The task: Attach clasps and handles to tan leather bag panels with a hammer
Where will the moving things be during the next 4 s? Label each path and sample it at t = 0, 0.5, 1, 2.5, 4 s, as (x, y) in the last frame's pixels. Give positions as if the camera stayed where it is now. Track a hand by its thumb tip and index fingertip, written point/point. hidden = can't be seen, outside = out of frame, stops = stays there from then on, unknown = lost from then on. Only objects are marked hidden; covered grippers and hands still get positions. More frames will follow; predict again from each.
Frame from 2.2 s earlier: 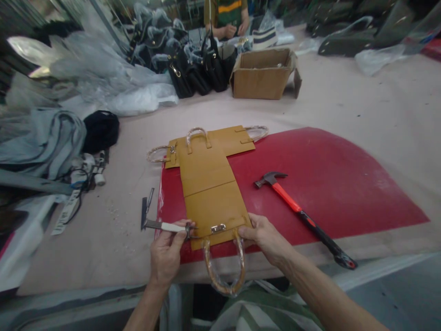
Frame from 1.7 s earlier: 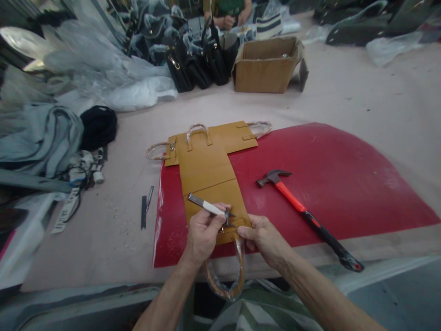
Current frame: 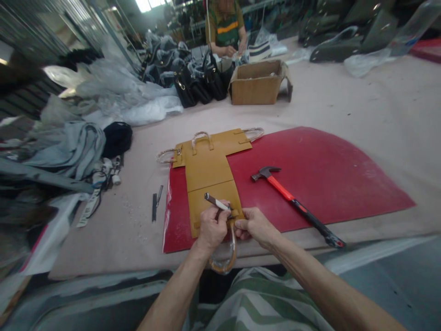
claw hammer with orange and black handle: (291, 200) (289, 198) (288, 200) (283, 185) (287, 190)
T-shaped metal punch: (218, 204) (228, 208) (231, 205) (233, 206) (136, 227)
left hand: (226, 210)/(229, 205) (232, 214)/(236, 210) (233, 214)/(236, 213) (233, 213)/(235, 211) (205, 224)/(207, 224)
right hand: (236, 225)/(233, 224) (282, 210)/(281, 202) (278, 192)/(285, 202) (275, 190)/(275, 184) (233, 216)/(230, 217)

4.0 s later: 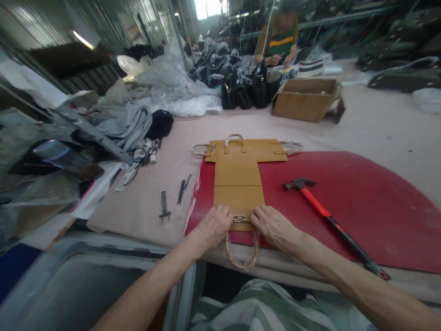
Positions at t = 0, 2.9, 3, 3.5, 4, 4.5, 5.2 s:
tan leather bag panel with handles: (238, 185) (228, 178) (242, 182) stops
flat dark metal punch: (181, 191) hidden (204, 204) (222, 208) (228, 213) stops

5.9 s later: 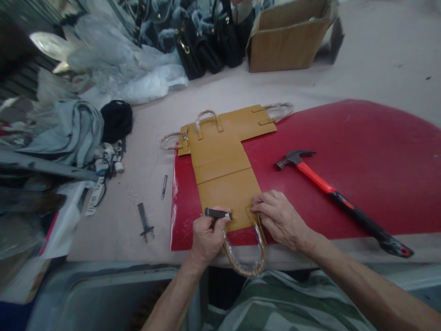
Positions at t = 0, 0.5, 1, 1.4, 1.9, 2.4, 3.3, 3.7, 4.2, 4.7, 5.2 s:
claw hammer with orange and black handle: (331, 191) (331, 191) (331, 191) (331, 191) (331, 191) (331, 196) (324, 244) (274, 203) (263, 195) stops
flat dark metal punch: (218, 213) (218, 212) (225, 212) (223, 206) (227, 208) (231, 208) (234, 206) (234, 209) (227, 209) (215, 210) (216, 212)
left hand: (226, 216)/(230, 213) (227, 214)/(230, 211) (232, 214)/(236, 212) (231, 211)/(233, 209) (233, 213)/(235, 211) (235, 215)/(238, 212) (236, 215)/(239, 213) (238, 215)/(240, 212) (233, 215)/(236, 213) (222, 214)/(223, 210) (224, 215)/(226, 212)
right hand: (261, 213)/(252, 214) (261, 212)/(252, 213) (261, 212)/(253, 214) (262, 212)/(253, 214) (296, 203)/(285, 199) (328, 199)/(331, 197) (342, 255)/(346, 253) (266, 202)/(272, 207) (255, 202)/(262, 200) stops

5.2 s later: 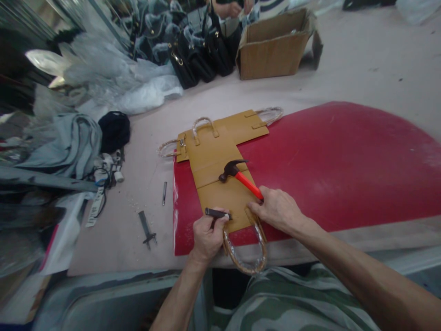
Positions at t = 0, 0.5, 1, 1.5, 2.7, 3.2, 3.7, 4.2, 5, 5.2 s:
claw hammer with orange and black handle: (260, 196) (260, 196) (261, 197) (261, 196) (348, 255) (313, 198) (314, 202) stops
flat dark metal punch: (216, 213) (222, 218) (220, 220) (223, 220) (227, 210) (225, 211) (228, 217) (151, 206) (153, 215) (154, 217)
thin round metal punch: (164, 193) (164, 193) (164, 193) (164, 193) (164, 193) (164, 193) (164, 193) (164, 193) (164, 193) (208, 207)
left hand: (224, 216)/(226, 213) (228, 218)/(231, 215) (226, 220)/(229, 216) (228, 219)/(231, 215) (229, 217)/(233, 216) (230, 218)/(231, 216) (228, 217)/(231, 213) (153, 213)/(153, 212) (170, 192)/(170, 194) (208, 206)/(204, 203)
right hand: (253, 203)/(260, 201) (253, 202)/(260, 198) (253, 202)/(260, 198) (254, 202)/(259, 198) (326, 257)/(318, 256) (308, 192)/(315, 204) (244, 217)/(239, 201) (245, 213)/(239, 198) (245, 218)/(240, 202) (245, 217)/(239, 202)

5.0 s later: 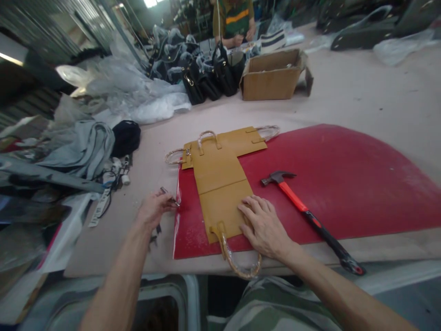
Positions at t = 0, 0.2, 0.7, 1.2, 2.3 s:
claw hammer with orange and black handle: (305, 211) (305, 211) (305, 211) (305, 211) (305, 222)
thin round metal punch: (170, 196) (210, 210) (223, 215) (228, 220) (230, 215)
left hand: (175, 195)/(175, 198) (211, 208)/(207, 206) (223, 214)/(226, 216) (229, 221)/(233, 219) (230, 219)/(235, 221)
right hand: (244, 224)/(239, 209) (243, 223)/(239, 209) (244, 223)/(239, 209) (244, 223)/(240, 208) (292, 213)/(297, 215)

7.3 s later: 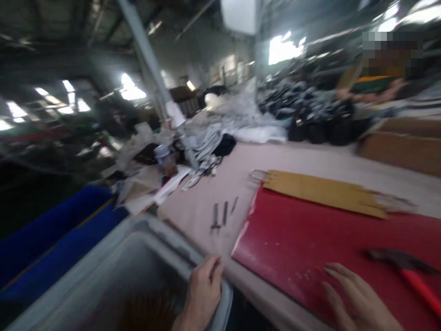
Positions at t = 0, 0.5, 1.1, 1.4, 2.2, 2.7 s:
tan leather bag panel with handles: (320, 192) (338, 191) (332, 189) (335, 201) (338, 232) (335, 233)
left hand: (220, 263)/(225, 257) (277, 191)/(276, 184) (269, 200)/(272, 194) (275, 228)/(283, 222) outside outside
right hand: (342, 289)/(335, 270) (409, 300)/(405, 284) (409, 305)/(402, 285) (404, 298)/(401, 283) (428, 301)/(435, 292) (341, 289)/(336, 273)

